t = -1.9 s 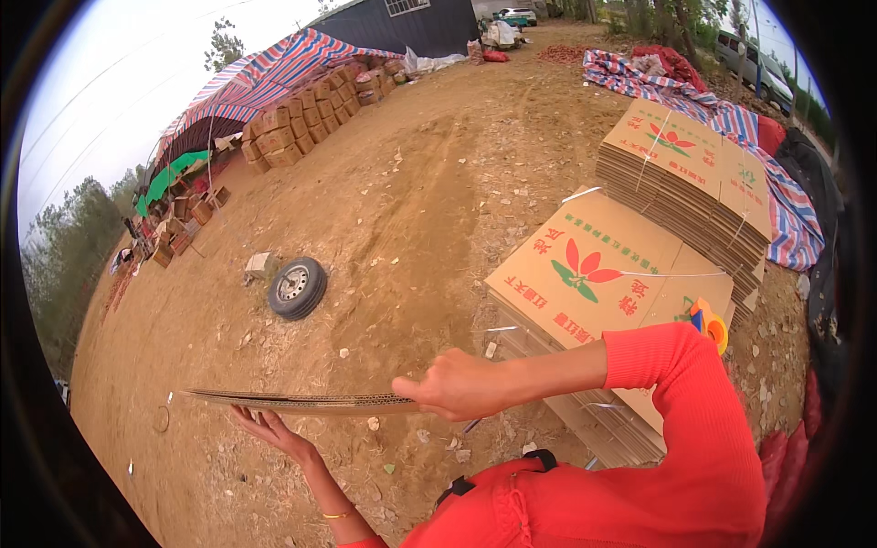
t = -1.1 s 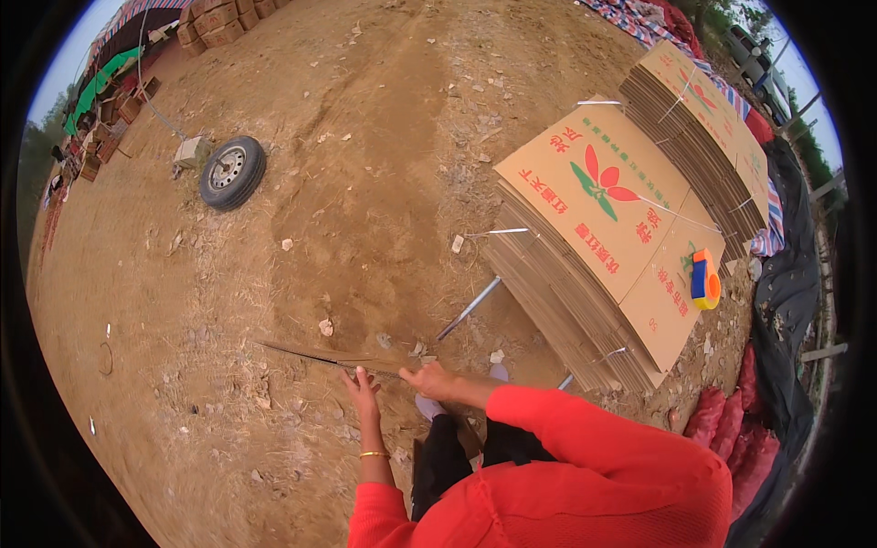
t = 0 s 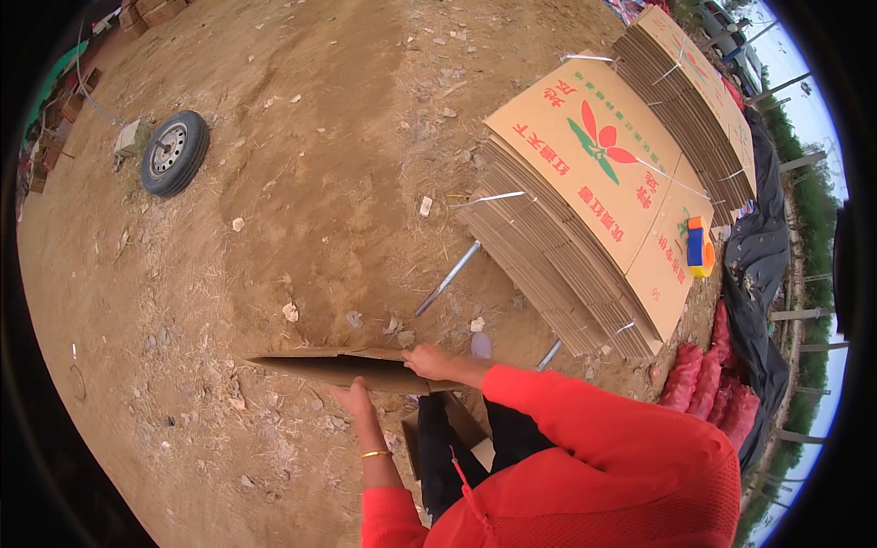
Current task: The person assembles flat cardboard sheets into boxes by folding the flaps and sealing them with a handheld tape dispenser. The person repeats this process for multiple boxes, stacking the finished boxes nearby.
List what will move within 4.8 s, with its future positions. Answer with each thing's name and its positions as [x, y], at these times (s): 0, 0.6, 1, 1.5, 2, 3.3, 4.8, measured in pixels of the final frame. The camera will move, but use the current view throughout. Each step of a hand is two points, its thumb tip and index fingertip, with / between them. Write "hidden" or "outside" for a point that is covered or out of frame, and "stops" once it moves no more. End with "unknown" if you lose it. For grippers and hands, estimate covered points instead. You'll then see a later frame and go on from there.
printed brown cardboard box: [356, 370] [322, 380] [295, 376] [318, 366] [304, 342] [306, 323] [298, 327]
left hand: [373, 376]/[347, 368] [319, 435]/[271, 441] [180, 415]/[136, 421] [210, 401]/[191, 380] [222, 366]/[208, 342] [258, 363]/[246, 326] [251, 357]/[236, 321]
right hand: [416, 363]/[420, 356] [332, 339]/[336, 331] [314, 363]/[309, 353] [288, 332]/[288, 322] [274, 294]/[274, 291] [344, 348]/[372, 326] [315, 374]/[336, 351]

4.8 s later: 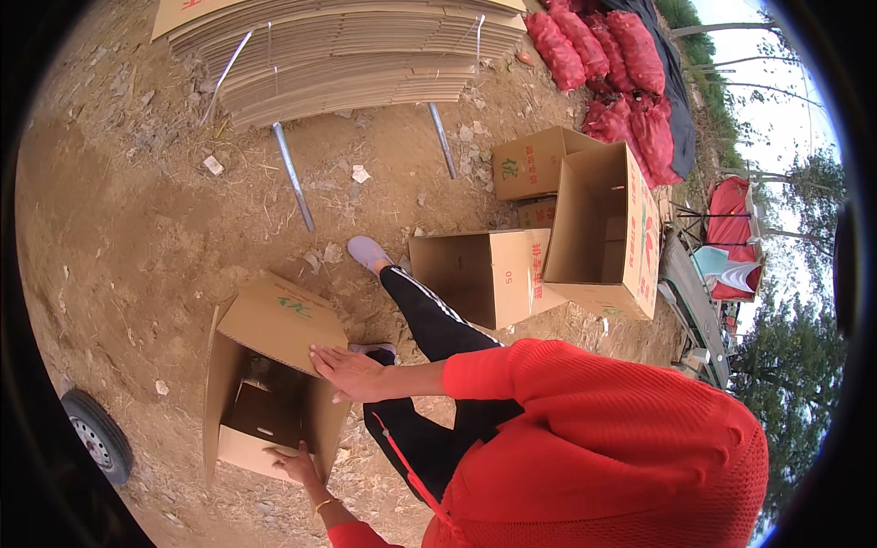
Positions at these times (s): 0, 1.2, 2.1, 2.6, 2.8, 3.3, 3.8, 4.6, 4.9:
printed brown cardboard box: [277, 384] [290, 377] [284, 376] [285, 374] [285, 376] [288, 381] [292, 388] stops
left hand: [300, 442]/[259, 447] [306, 445]/[266, 445] [284, 428]/[269, 448] [291, 424]/[266, 443] [291, 426]/[267, 445] [302, 413]/[276, 429] [310, 398]/[287, 412] [311, 393]/[292, 404] [320, 400]/[298, 411]
right hand: [334, 390]/[314, 355] [297, 357]/[292, 351] [312, 350]/[282, 338] [315, 349]/[288, 335] [319, 351]/[285, 335] [331, 341]/[295, 324] [337, 312]/[308, 297] [293, 286]/[268, 268] [122, 58]/[120, 49]

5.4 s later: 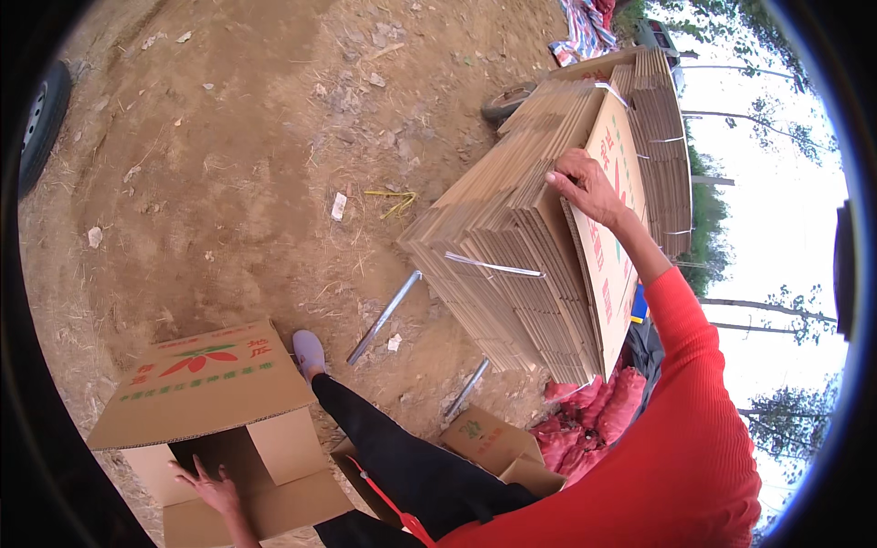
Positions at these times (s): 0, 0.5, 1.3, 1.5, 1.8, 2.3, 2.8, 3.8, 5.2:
printed brown cardboard box: [219, 427] [223, 429] [223, 431] [223, 432] [223, 431] [221, 433] [222, 436] [221, 458] [227, 456]
left hand: [217, 472]/[190, 455] [215, 465]/[192, 453] [219, 469]/[194, 453] [219, 469]/[193, 453] [217, 468]/[193, 451] [219, 468]/[193, 452] [222, 464]/[196, 450] [233, 458]/[196, 431] [173, 483]/[144, 464]
right hand: [549, 177]/[571, 184] [540, 188]/[562, 197] [548, 188]/[555, 193] [543, 192]/[544, 195] [539, 194]/[550, 199] [535, 193]/[539, 197] [513, 190]/[513, 182] [281, 424]/[270, 405] [292, 442]/[279, 426]

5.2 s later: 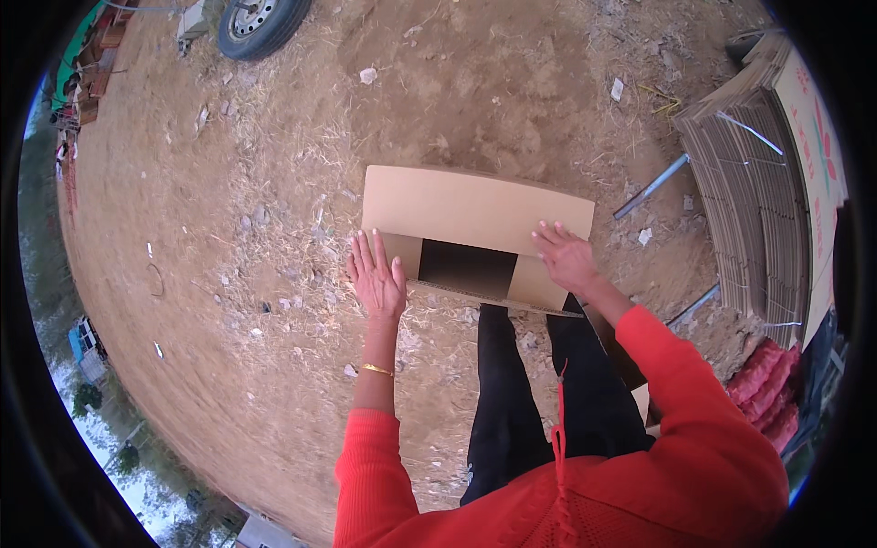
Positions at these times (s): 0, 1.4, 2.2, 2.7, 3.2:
printed brown cardboard box: [474, 244] [474, 239] [470, 231] [489, 226] [489, 223]
left hand: [395, 258]/[374, 230] [386, 219]/[355, 215] [378, 216]/[347, 207] [449, 234]/[408, 221] [457, 235]/[416, 219]
right hand: [543, 255]/[537, 236] [533, 272]/[553, 230] [541, 244]/[584, 241] [572, 248]/[572, 234] [562, 226]/[582, 217]

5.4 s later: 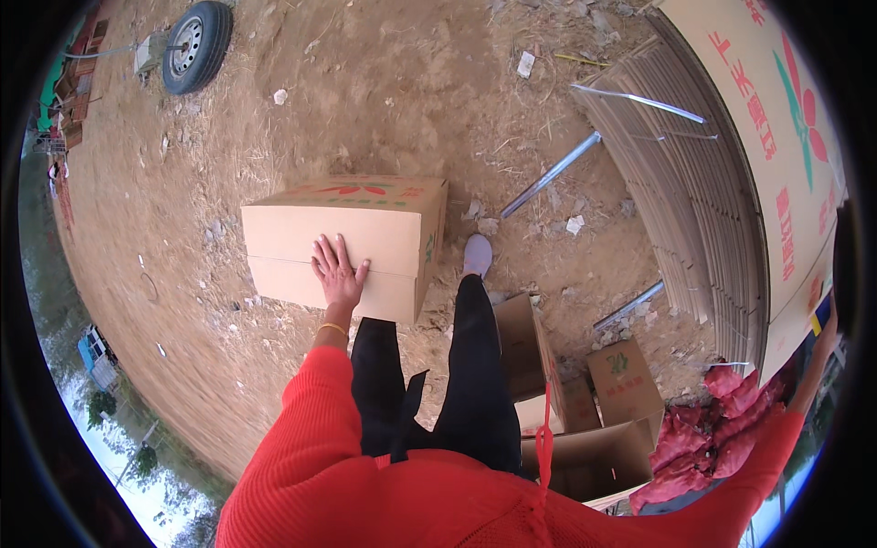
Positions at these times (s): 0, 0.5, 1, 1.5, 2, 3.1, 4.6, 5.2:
blue and orange tape dispenser: [822, 315] [486, 265] [440, 251] [444, 258] [444, 259] [445, 259] [203, 257] [216, 274]
left hand: [366, 261]/[336, 235] [372, 263]/[340, 238] [372, 264]/[345, 239] [287, 254]/[250, 252] [286, 255]/[248, 252] [289, 260]/[254, 249] [317, 247]/[275, 238] [313, 245]/[272, 234]
right hand: [833, 295]/[835, 304] [472, 274]/[490, 268] [432, 259]/[455, 254] [448, 263]/[468, 251] [444, 267]/[466, 261] [442, 278]/[468, 259] [260, 263]/[268, 228] [268, 286]/[267, 249]

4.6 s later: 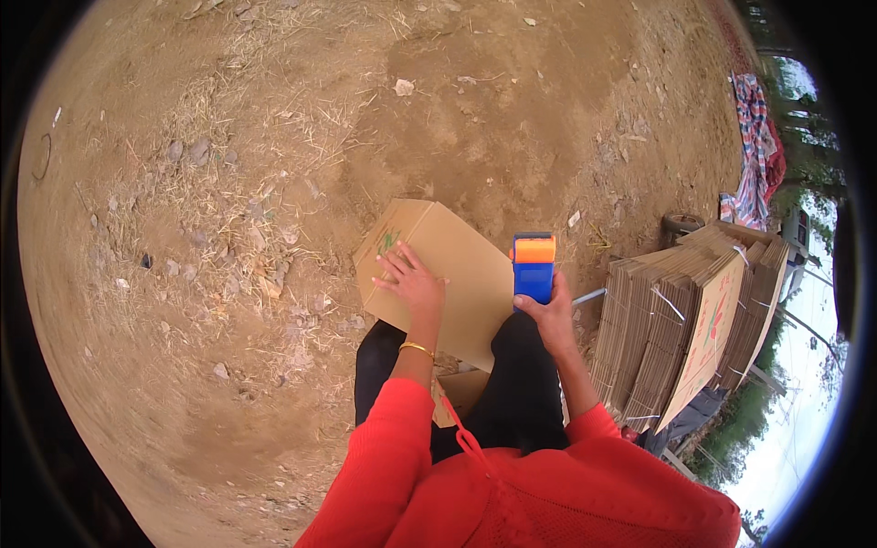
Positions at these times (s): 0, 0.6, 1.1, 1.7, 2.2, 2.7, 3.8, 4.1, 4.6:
blue and orange tape dispenser: [533, 267] [498, 281] [472, 305] [454, 312] [470, 304] [470, 303] [498, 324] [486, 315] [480, 317]
left hand: [443, 280]/[397, 242] [444, 277]/[402, 237] [446, 291]/[449, 290] [376, 245]/[376, 250] [363, 209]/[360, 214] [392, 231]/[387, 235] [431, 243]/[402, 230] [434, 250]/[412, 219] [449, 263]/[431, 226]
right hand: [515, 295]/[535, 269] [491, 317]/[505, 281] [482, 342]/[486, 301] [459, 338]/[471, 313] [472, 323]/[485, 307] [472, 321]/[486, 306] [495, 331]/[501, 330] [479, 319]/[493, 324] [475, 324]/[494, 328]

